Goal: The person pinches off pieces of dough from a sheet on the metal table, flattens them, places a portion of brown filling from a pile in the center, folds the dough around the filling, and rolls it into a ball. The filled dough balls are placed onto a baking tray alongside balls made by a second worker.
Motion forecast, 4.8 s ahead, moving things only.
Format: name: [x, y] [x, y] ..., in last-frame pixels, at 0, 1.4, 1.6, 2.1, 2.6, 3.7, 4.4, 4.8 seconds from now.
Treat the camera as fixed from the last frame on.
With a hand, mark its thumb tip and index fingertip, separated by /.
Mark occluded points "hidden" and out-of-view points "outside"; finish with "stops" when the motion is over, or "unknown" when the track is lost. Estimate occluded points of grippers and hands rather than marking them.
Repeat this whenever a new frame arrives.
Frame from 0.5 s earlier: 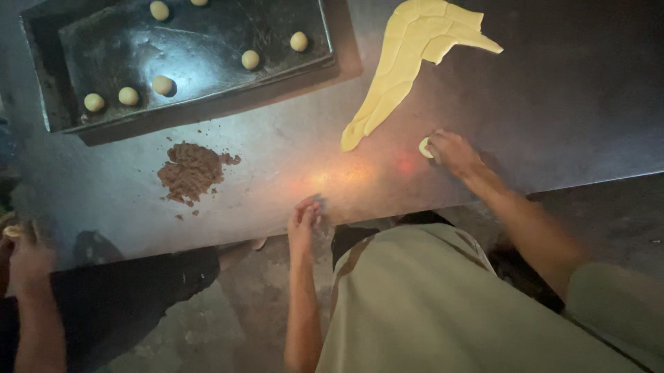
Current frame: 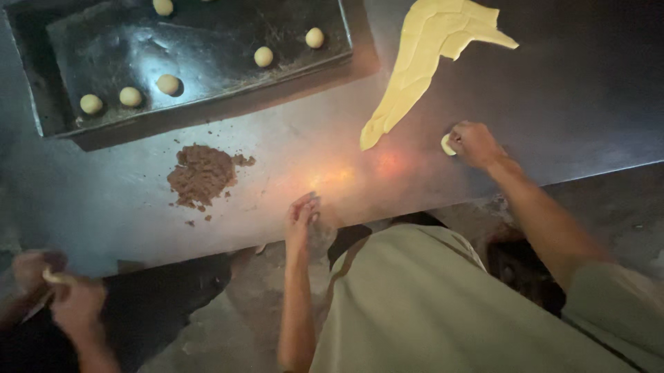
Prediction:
small dough ball: [449, 144] [445, 144] [448, 140] [448, 150] hidden hidden hidden [449, 114]
left hand: [307, 205]/[309, 197] [325, 214]/[325, 207] [326, 210]/[327, 203] [311, 202]/[315, 195] [317, 209]/[318, 202] [310, 215]/[309, 206] [291, 213]/[293, 207] [291, 234]/[291, 227]
right hand: [451, 141]/[453, 138] [448, 153]/[441, 148] [451, 144]/[446, 139] [461, 148]/[460, 144] [432, 156]/[424, 131] [448, 121]/[455, 115] [442, 100]/[449, 98] [436, 118]/[453, 93]

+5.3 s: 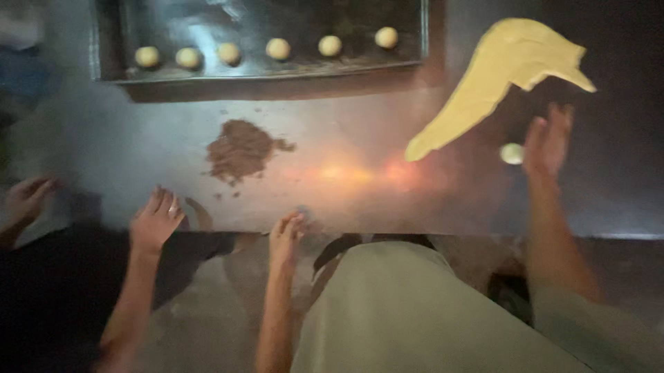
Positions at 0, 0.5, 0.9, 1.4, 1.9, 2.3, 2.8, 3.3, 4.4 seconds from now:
small dough ball: [511, 153] [501, 167] outside outside stops
small torn piece of dough: hidden hidden hidden hidden hidden hidden hidden outside [167, 120]
left hand: [295, 221]/[296, 216] [322, 210]/[322, 205] [290, 226]/[292, 219] [286, 250]/[285, 244] [348, 209]/[348, 202] [435, 149]/[442, 137] [529, 91]/[531, 67] [534, 98]/[541, 71] [395, 137]/[395, 129]
right hand: [537, 117]/[554, 105] [502, 166]/[500, 151] outside [527, 30]/[557, 6] [518, 69]/[524, 32] [555, 64]/[562, 51] [570, 60]/[570, 51] outside [495, 134]/[507, 127]

